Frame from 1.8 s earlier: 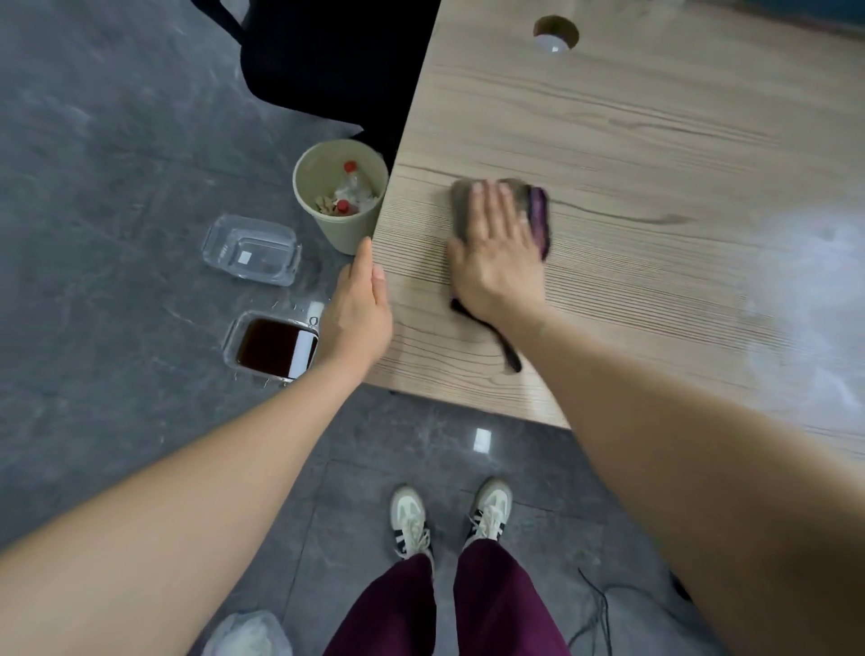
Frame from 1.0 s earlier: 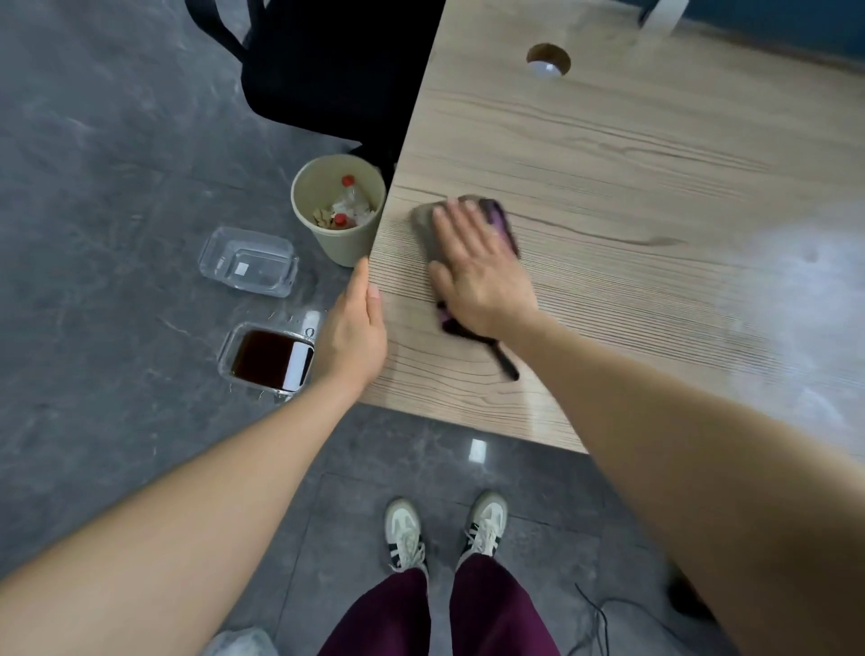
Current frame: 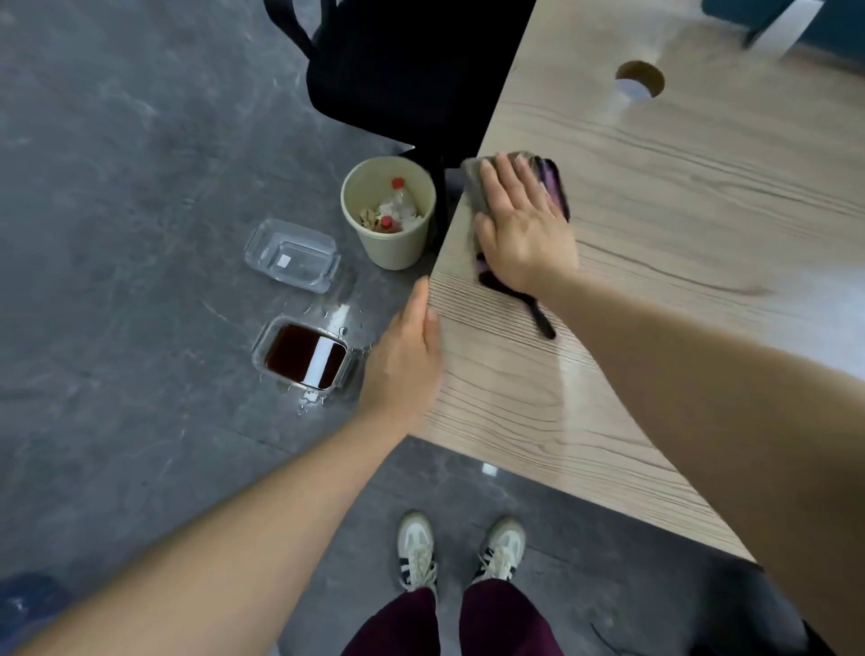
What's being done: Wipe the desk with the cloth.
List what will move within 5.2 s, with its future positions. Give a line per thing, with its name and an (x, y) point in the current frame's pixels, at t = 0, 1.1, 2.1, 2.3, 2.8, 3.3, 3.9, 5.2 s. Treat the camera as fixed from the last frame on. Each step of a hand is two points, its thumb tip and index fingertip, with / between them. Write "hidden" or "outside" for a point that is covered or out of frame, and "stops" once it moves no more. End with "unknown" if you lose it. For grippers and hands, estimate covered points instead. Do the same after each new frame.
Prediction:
gray and purple cloth: (518, 215) (545, 378) (848, 517) outside (847, 533) outside outside outside
left hand: (433, 308)/(427, 270) (387, 383)/(398, 345) (670, 492)/(686, 448) (749, 524)/(756, 473) (747, 522)/(752, 473) (715, 516)/(731, 467) (793, 527)/(790, 490) outside
right hand: (482, 211)/(489, 160) (497, 371)/(529, 309) (811, 510)/(835, 447) outside (775, 572)/(825, 475) (787, 585)/(854, 492) (820, 591)/outside outside

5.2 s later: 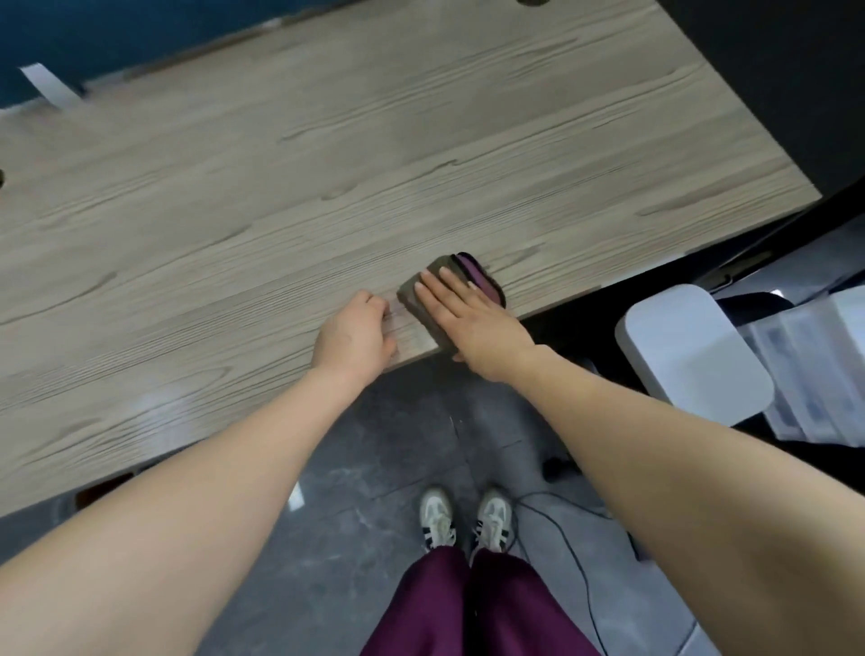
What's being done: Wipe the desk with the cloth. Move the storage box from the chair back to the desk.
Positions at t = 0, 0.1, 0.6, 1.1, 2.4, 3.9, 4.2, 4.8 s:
gray and purple cloth: (453, 298) (484, 287) (601, 253) (674, 226) (500, 261) hidden hidden hidden
translucent drawer storage box: (818, 368) (818, 368) (818, 368) (818, 368) (818, 368) (841, 355) (807, 356) (792, 386)
left hand: (390, 332)/(385, 312) (394, 316)/(393, 305) (524, 249)/(522, 238) (638, 209)/(647, 192) (438, 271)/(443, 244) outside outside (839, 297)/(851, 294)
right hand: (454, 337)/(424, 271) (482, 341)/(456, 263) (603, 301)/(593, 214) (699, 257)/(694, 177) (508, 277)/(486, 220) outside outside outside

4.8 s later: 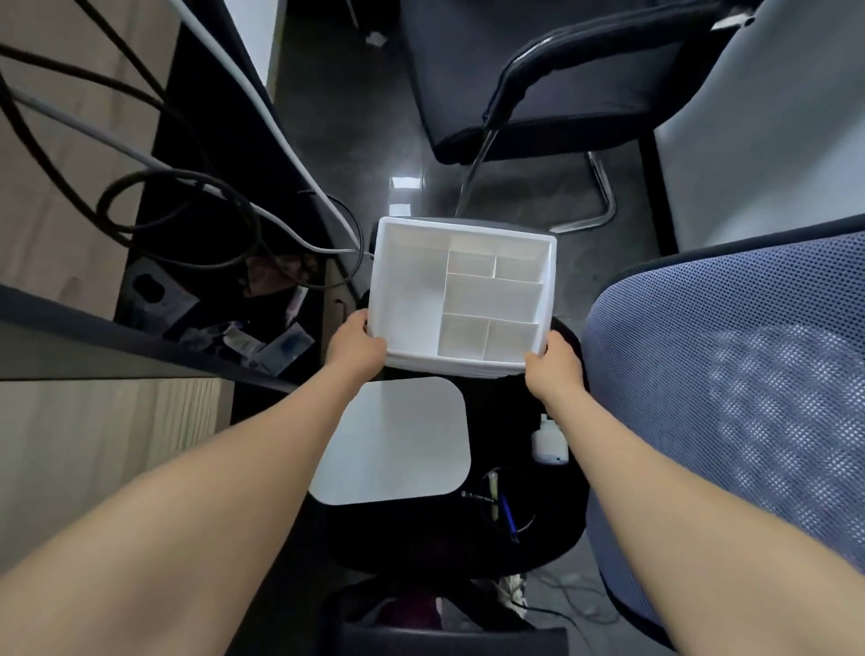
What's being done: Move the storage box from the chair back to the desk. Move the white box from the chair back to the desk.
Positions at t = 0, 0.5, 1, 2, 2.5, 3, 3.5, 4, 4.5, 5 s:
translucent drawer storage box: (461, 296) (490, 285) (519, 264) outside outside outside outside outside outside outside
left hand: (372, 339)/(377, 313) (384, 345)/(405, 324) (469, 540)/(493, 468) unknown
right hand: (538, 354)/(530, 343) (598, 349)/(596, 352) outside/(832, 428) unknown

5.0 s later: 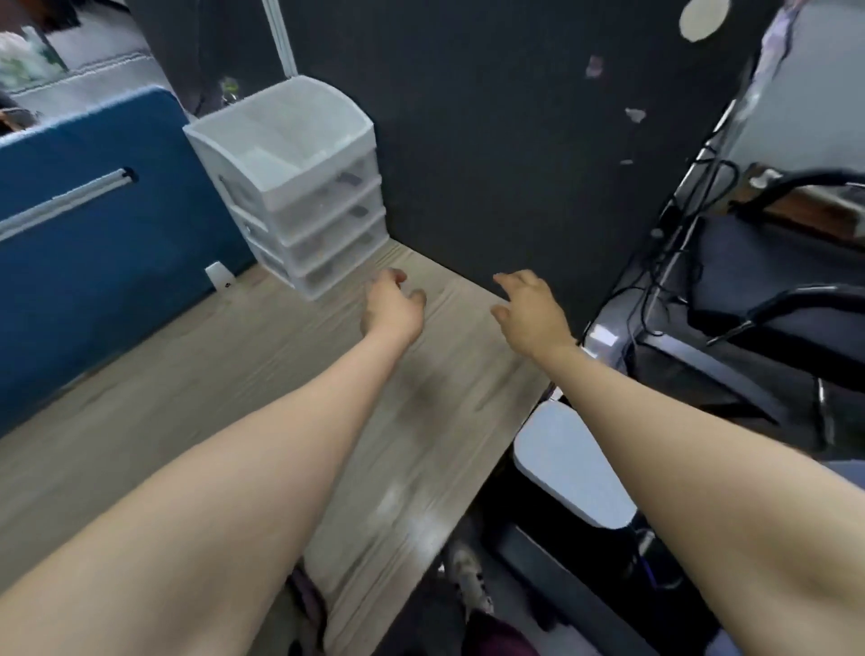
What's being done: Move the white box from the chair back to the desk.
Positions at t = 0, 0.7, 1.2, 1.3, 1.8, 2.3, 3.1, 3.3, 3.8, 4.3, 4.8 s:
white lidded box: (574, 463) (574, 463) (562, 467) (561, 467) (564, 461) (645, 448) (481, 386) (307, 377) (132, 372) (199, 320) (208, 318)
left hand: (418, 290)/(402, 277) (603, 455)/(578, 432) (549, 456)/(510, 440) (544, 457)/(506, 442) (546, 447)/(515, 441) (614, 445)/(576, 445) (367, 392)/(357, 388) (172, 415)/(180, 412) (13, 434)/(27, 436) (132, 371)/(137, 378) (186, 389)/(135, 378)
right hand: (497, 302)/(498, 271) (685, 479)/(694, 469) (636, 485)/(648, 499) (629, 484)/(650, 498) (630, 474)/(626, 485) (734, 443)/(727, 464) (593, 362)/(583, 381) (412, 357)/(436, 349) (231, 340)/(242, 339) (268, 312)/(268, 300) (278, 314)/(282, 309)

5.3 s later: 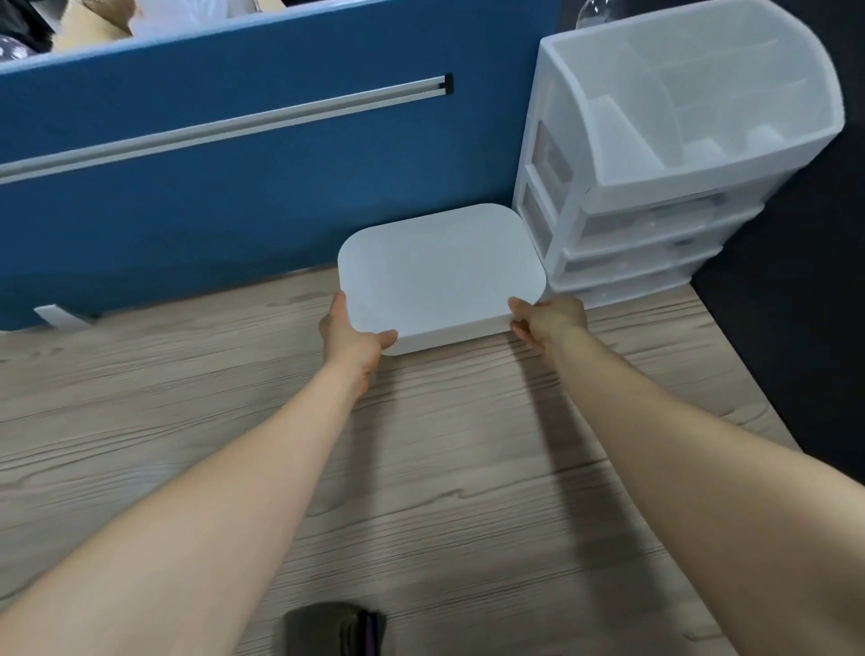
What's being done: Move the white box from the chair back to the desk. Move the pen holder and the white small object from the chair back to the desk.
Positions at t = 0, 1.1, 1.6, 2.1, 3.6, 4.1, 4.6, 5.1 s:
black mesh pen holder: outside outside outside outside outside outside (89, 555) (133, 367)
small white gadget: outside outside outside outside outside outside (365, 493) (292, 323)
left hand: (399, 336)/(368, 294) outside outside outside outside outside (110, 517)/(114, 521) (133, 370)/(139, 376)
right hand: (509, 300)/(522, 310) outside outside outside outside outside (297, 540)/(357, 502) (248, 334)/(289, 312)

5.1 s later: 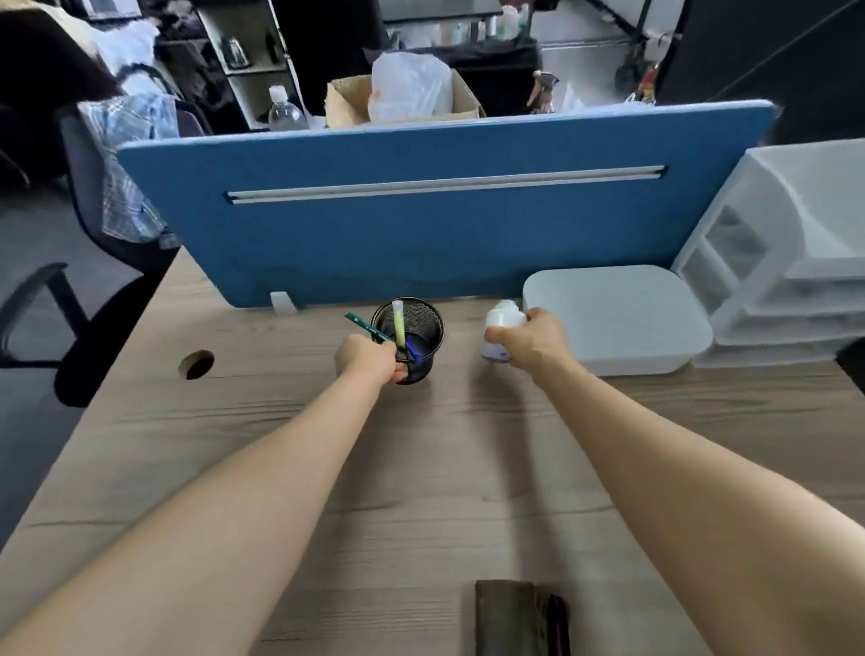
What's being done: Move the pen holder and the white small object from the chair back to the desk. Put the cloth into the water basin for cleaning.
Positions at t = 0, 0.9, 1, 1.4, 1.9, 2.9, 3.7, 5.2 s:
gray and purple cloth: (520, 622) (520, 622) (520, 622) (520, 622) (520, 622) (511, 642) outside outside
black mesh pen holder: (407, 339) (438, 299) (437, 300) (440, 299) (446, 299) (434, 331) (434, 331) hidden
small white gadget: (503, 331) (490, 307) (490, 306) (491, 303) (496, 303) (490, 343) (490, 343) hidden
left hand: (387, 345)/(388, 351) (421, 303)/(426, 311) (420, 303)/(423, 309) (423, 306)/(426, 311) (435, 313)/(429, 314) (431, 632)/(418, 586) outside outside
right hand: (486, 331)/(508, 322) (484, 306)/(504, 299) (482, 305)/(499, 288) (512, 307)/(500, 297) (521, 309)/(508, 296) outside/(507, 611) outside outside

